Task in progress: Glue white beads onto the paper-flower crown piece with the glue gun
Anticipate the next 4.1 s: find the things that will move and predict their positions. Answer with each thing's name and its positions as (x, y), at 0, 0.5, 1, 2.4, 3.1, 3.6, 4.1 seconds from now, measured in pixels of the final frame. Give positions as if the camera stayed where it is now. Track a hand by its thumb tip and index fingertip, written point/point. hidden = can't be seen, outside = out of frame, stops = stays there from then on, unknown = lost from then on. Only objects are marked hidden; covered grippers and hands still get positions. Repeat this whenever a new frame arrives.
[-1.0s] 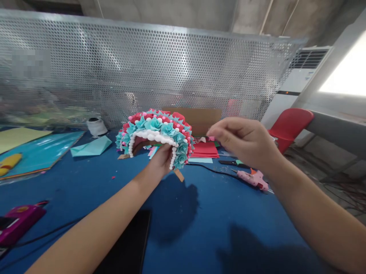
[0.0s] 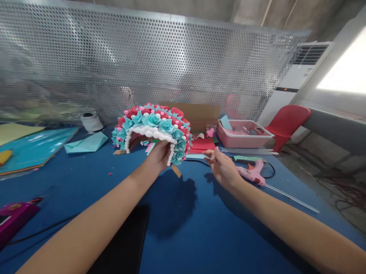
left hand: (176, 136)/(171, 140) (177, 136)/(177, 139) (173, 130)/(178, 135) (177, 142)/(167, 145) (179, 143)/(168, 146) unknown
right hand: (217, 145)/(215, 160) (297, 89)/(292, 120) (226, 125)/(217, 144) (218, 192)/(218, 190) (232, 204)/(233, 206) (210, 178)/(219, 186) (216, 127)/(215, 137)

